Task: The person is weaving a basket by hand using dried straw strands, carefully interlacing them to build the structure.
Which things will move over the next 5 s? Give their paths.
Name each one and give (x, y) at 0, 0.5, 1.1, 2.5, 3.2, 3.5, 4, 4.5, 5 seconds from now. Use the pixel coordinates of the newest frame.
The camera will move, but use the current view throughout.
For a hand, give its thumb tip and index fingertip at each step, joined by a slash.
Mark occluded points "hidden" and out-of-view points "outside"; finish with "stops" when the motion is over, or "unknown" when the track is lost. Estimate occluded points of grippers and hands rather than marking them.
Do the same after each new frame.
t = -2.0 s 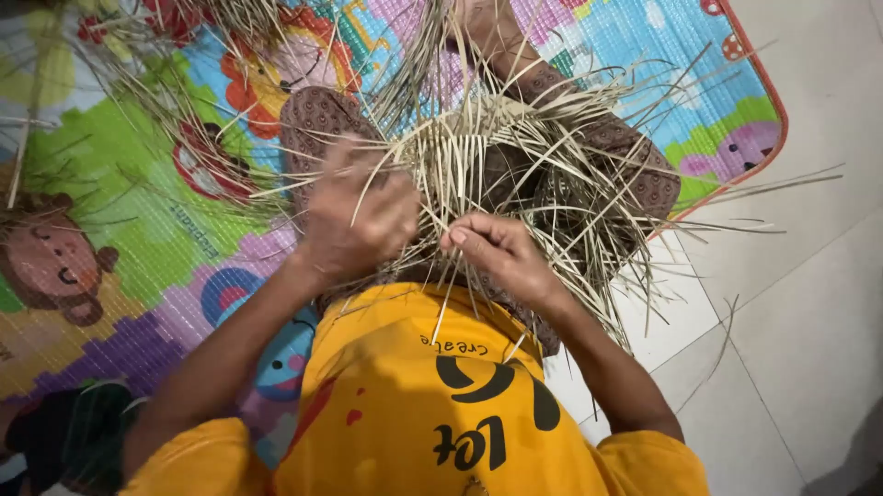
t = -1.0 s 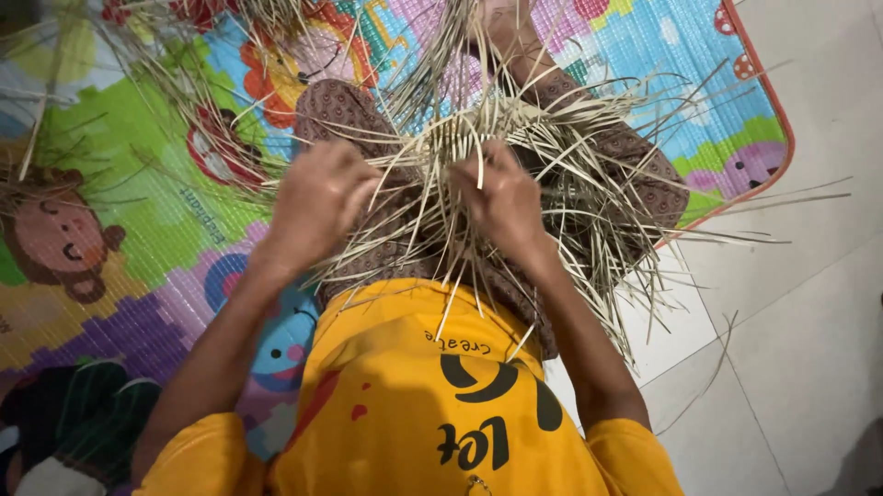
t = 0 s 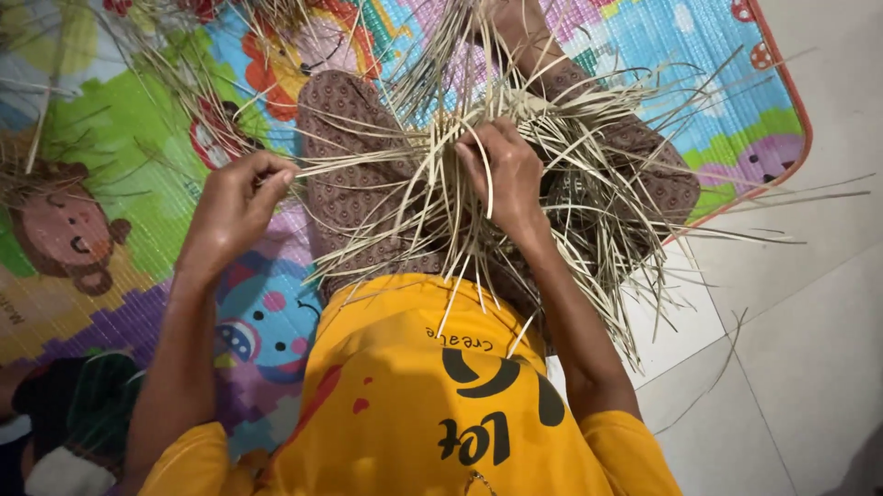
partly woven straw basket: (517, 168) (522, 164) (519, 161) (528, 168) (537, 169) (540, 173) stops
left hand: (286, 183)/(294, 176) (409, 132)/(415, 129) (434, 121)/(439, 122) (450, 141)/(445, 140) (459, 132)/(448, 126) (466, 135)/(450, 140) (489, 140)/(482, 139) (487, 139)/(488, 133) (486, 124)/(489, 64)
right hand: (461, 147)/(468, 146) (469, 141)/(472, 141) (465, 144)/(470, 139) (476, 141)/(483, 136) (878, 180)/outside (591, 163)/(586, 143) (523, 187)/(502, 168) (497, 195)/(498, 172) (498, 199)/(490, 184)

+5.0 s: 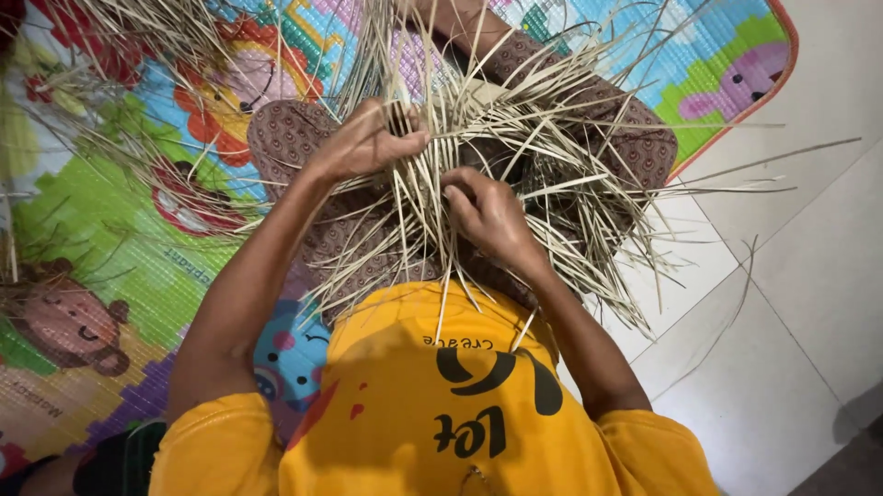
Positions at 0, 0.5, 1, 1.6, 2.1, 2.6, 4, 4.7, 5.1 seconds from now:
left hand: (420, 127)/(411, 68) (432, 141)/(424, 138) (431, 131)/(422, 120) (394, 153)/(399, 147) (409, 141)/(409, 145) (420, 155)/(405, 150) (437, 136)/(442, 135) (428, 135)/(417, 138) (446, 124)/(418, 133)
right hand: (449, 198)/(440, 185) (438, 136)/(436, 108) (444, 160)/(440, 150) (442, 141)/(438, 134) (437, 138)/(434, 129) (435, 138)/(434, 129) (465, 72)/(472, 56) (442, 172)/(459, 169) (499, 198)/(512, 217)

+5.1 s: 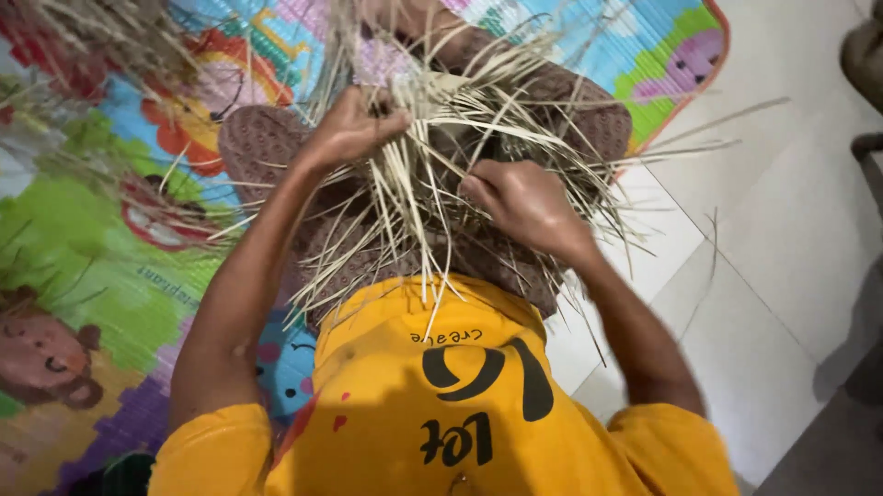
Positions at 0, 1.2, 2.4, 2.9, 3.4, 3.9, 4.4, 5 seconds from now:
partly woven straw basket: (466, 149) (457, 140) (457, 148) (455, 151) (451, 146) (446, 150) (445, 148) (439, 146)
left hand: (407, 117)/(381, 128) (398, 137)/(390, 114) (383, 129)/(380, 140) (389, 135)/(385, 150) (396, 121)/(350, 97) (391, 126)/(364, 129) (371, 137)/(358, 149) (369, 143)/(364, 154)
right hand: (466, 183)/(481, 201) (418, 180)/(408, 165) (405, 225)/(387, 228) (417, 166)/(411, 141) (410, 189)/(401, 176) (422, 176)/(416, 145) (400, 137)/(399, 137) (382, 139)/(383, 134)

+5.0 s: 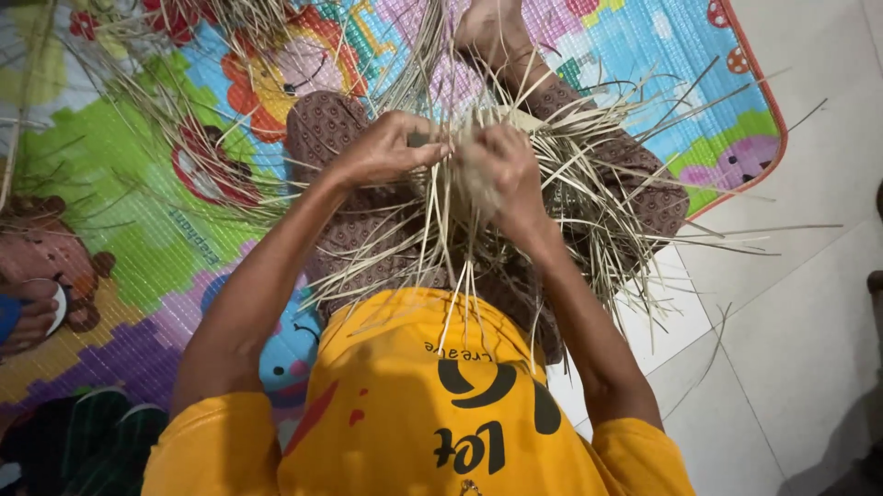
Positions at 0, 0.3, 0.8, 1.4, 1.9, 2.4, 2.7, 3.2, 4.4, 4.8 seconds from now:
left hand: (442, 154)/(433, 162) (441, 147)/(430, 156) (446, 151)/(443, 133) (462, 164)/(442, 165) (450, 162)/(445, 150) (460, 159)/(460, 150) (464, 147)/(458, 144) (464, 140)/(459, 131) (471, 139)/(453, 128) (460, 147)/(451, 156)
right hand: (456, 154)/(457, 149) (458, 164)/(455, 156) (458, 146)/(466, 137) (466, 130)/(468, 118) (461, 170)/(457, 169) (472, 141)/(482, 125) (468, 154)/(473, 140) (465, 170)/(467, 163) (457, 207)/(461, 203) (434, 189)/(429, 180)

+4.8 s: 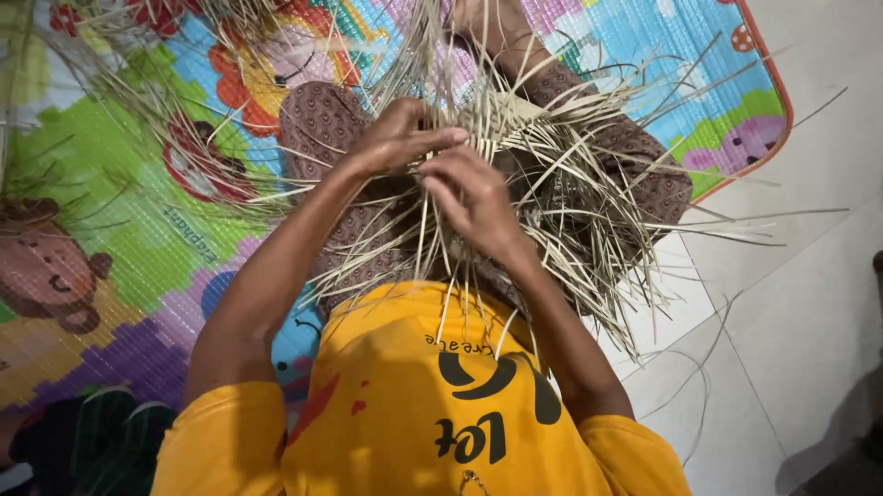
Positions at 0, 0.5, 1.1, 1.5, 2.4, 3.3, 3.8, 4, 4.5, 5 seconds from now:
left hand: (454, 136)/(446, 145) (423, 115)/(428, 87) (429, 139)/(434, 124) (428, 136)/(428, 129) (426, 139)/(427, 130) (426, 144)/(426, 143) (430, 134)/(430, 137) (430, 145)/(427, 143) (429, 138)/(427, 143) (444, 143)/(436, 136)
right hand: (429, 180)/(424, 171) (466, 177)/(457, 164) (450, 192)/(447, 179) (444, 137)/(446, 133) (439, 129)/(438, 127) (434, 115)/(444, 100) (434, 140)/(436, 138) (433, 125)/(437, 110) (442, 152)/(440, 151) (446, 126)/(455, 112)

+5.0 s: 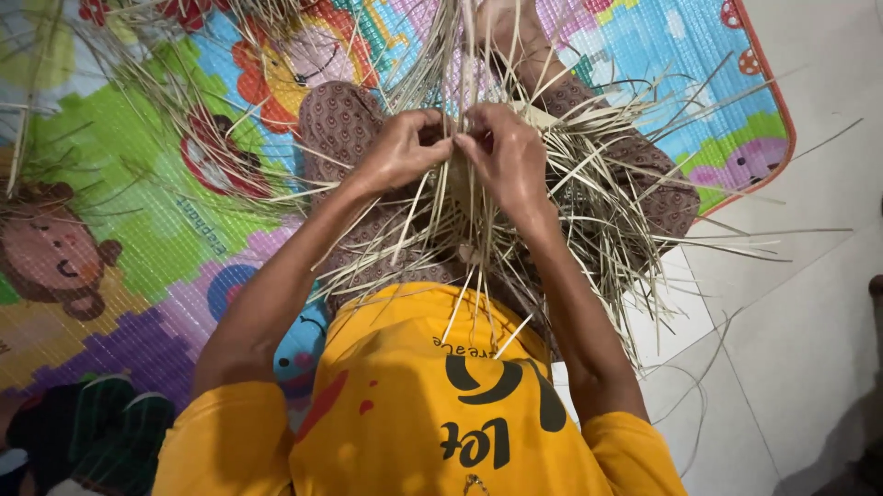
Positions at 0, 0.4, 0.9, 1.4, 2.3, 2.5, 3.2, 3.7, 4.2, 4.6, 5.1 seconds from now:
left hand: (459, 148)/(450, 140) (455, 144)/(450, 140) (451, 150)/(460, 140) (480, 139)/(444, 147) (483, 130)/(477, 136) (484, 116)/(445, 143) (417, 98)/(413, 91) (406, 61)/(409, 62) (412, 71)/(417, 65) (418, 72)/(418, 93) (422, 57)/(425, 67)
right hand: (462, 131)/(471, 118) (459, 147)/(466, 146) (474, 103)/(474, 117) (418, 197)/(424, 184) (454, 186)/(454, 176) (427, 199)/(434, 180) (480, 264)/(476, 258) (458, 276)/(451, 275) (447, 269)/(444, 268) (443, 274)/(440, 273) (438, 280)/(435, 278)

